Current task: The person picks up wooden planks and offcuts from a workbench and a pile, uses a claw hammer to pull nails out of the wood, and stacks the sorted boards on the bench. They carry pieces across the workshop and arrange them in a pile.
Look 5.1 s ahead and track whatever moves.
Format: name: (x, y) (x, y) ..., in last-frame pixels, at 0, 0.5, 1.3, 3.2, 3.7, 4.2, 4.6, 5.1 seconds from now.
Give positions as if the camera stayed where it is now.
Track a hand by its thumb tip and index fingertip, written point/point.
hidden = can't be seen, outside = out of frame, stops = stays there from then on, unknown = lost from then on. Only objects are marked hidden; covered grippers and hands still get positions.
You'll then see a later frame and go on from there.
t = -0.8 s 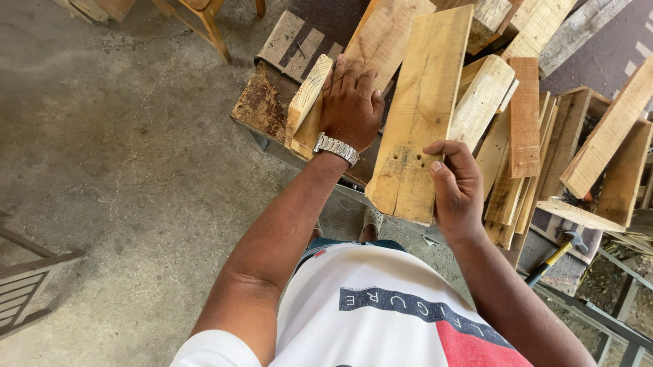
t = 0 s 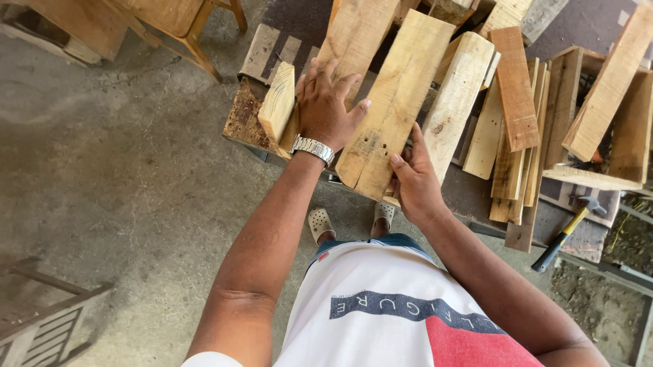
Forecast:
wide yellowish wooden plank with nail holes: (395, 104) (385, 98) (386, 98) (427, 83) (432, 73) (438, 63) (441, 67) (448, 67)
left hand: (367, 103)/(356, 76) (363, 108)/(357, 87) (358, 107)/(359, 83) (360, 110)/(350, 76) (344, 119)/(334, 80) (340, 114)/(338, 78) (429, 154)/(402, 107) (441, 162)/(418, 114)
right hand: (394, 156)/(411, 122) (376, 156)/(389, 119) (372, 156)/(395, 119) (457, 125)/(467, 91) unknown

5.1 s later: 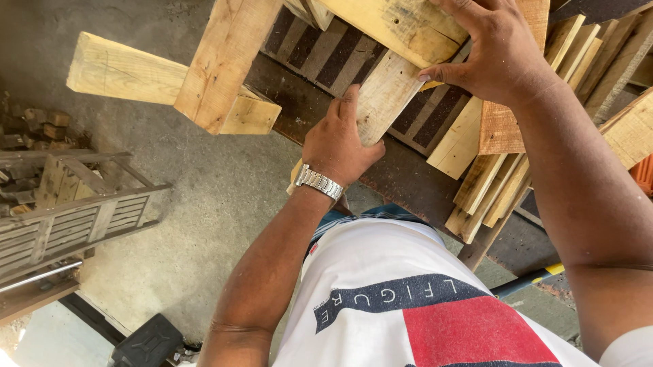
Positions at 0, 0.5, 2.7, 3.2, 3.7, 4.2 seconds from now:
wide yellowish wooden plank with nail holes: (398, 18) hidden hidden hidden hidden outside
left hand: (379, 147)/(353, 82) (382, 147)/(351, 84) (381, 131)/(345, 74) (298, 207)/(276, 170) (286, 265)/(277, 259) (282, 248)/(278, 241)

